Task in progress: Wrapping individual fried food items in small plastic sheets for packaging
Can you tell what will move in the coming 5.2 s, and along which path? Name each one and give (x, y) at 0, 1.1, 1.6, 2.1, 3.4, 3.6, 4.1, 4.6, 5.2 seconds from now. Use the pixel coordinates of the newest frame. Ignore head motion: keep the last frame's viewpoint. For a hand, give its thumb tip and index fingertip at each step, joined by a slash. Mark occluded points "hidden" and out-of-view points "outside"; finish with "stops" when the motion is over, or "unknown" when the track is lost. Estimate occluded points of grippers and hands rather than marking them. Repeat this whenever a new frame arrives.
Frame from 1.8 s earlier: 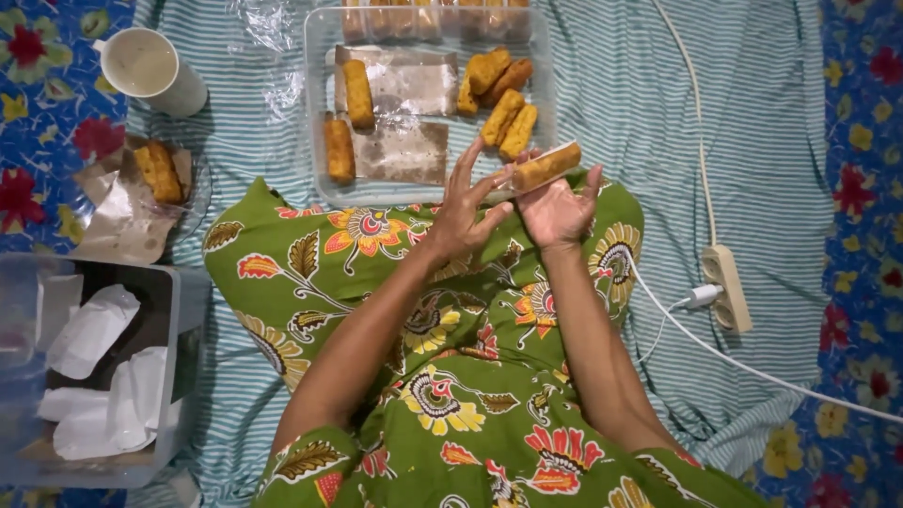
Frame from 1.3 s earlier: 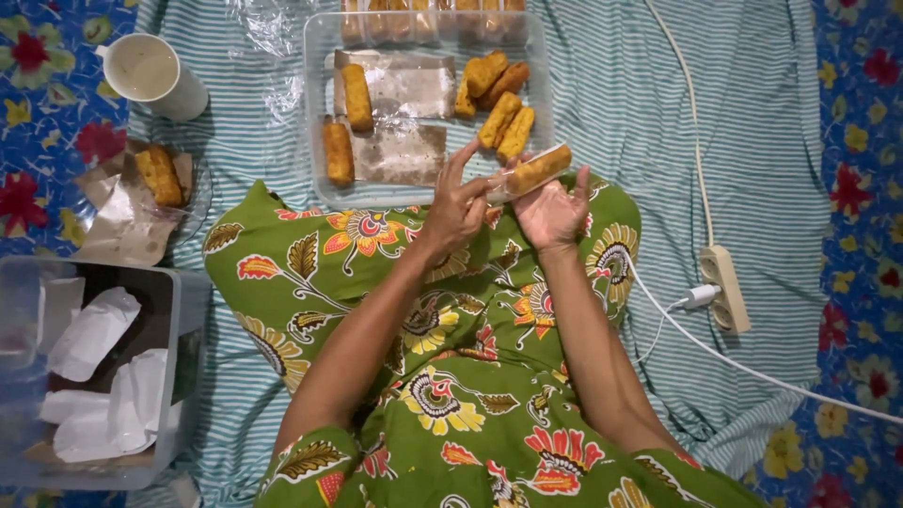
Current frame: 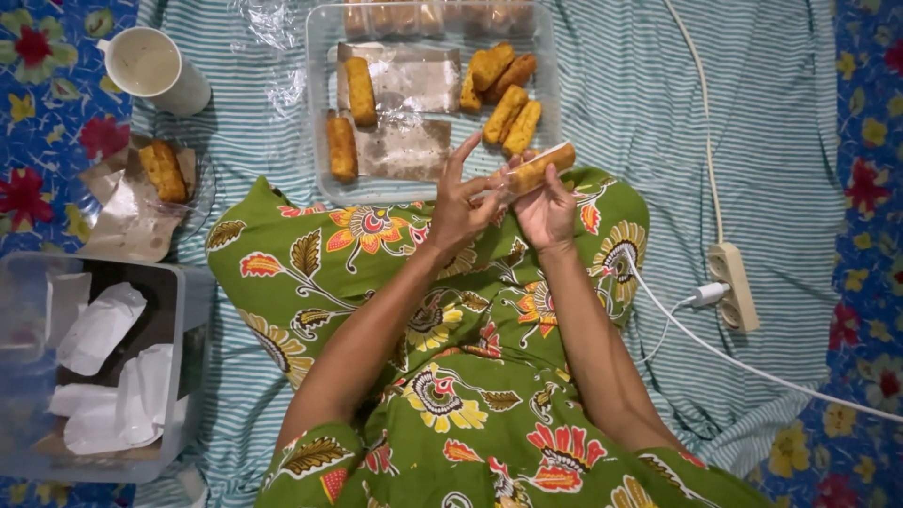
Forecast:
fried stick in clear plastic wrapper: (539, 169) (535, 171) (530, 172) (528, 175) (481, 219) stops
left hand: (499, 188)/(503, 182) (501, 198)/(500, 196) (499, 195)/(482, 184) (501, 197)/(490, 202) (454, 188)/(478, 179) (464, 189)/(477, 177) (463, 191)/(482, 183) (467, 180)/(468, 181) (457, 195)/(484, 183)
right hand: (548, 166)/(531, 151) (545, 166)/(527, 154) (539, 169)/(522, 152) (528, 174)/(516, 160) (477, 233)/(467, 194) (478, 233)/(468, 192) stops

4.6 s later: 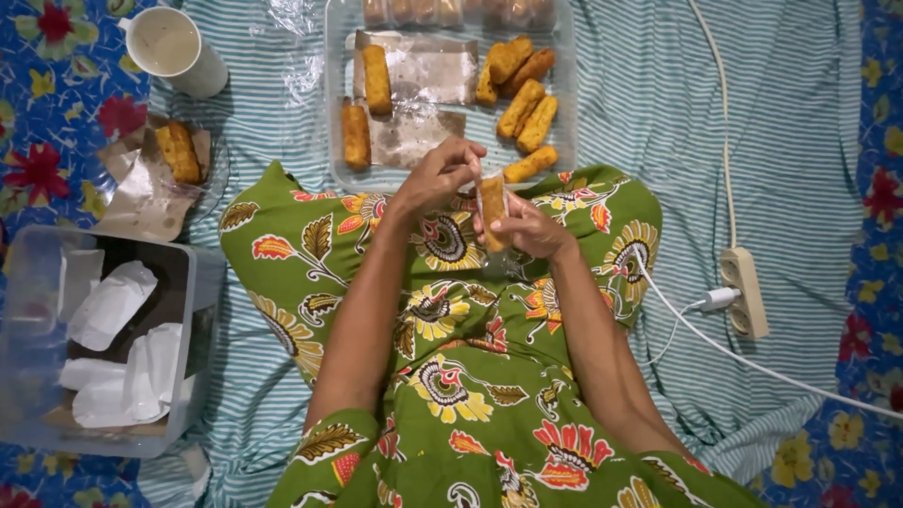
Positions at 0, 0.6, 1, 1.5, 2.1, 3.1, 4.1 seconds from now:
left hand: (480, 170)/(480, 171) (468, 186)/(496, 175) (471, 187)/(495, 179) (483, 172)/(481, 171) stops

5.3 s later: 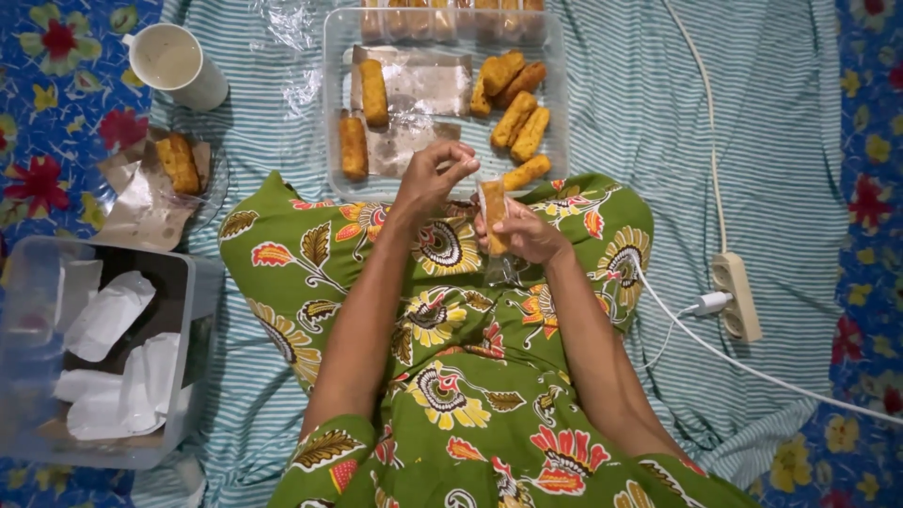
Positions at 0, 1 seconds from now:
left hand: (477, 165)/(472, 165) (481, 164)/(488, 180)

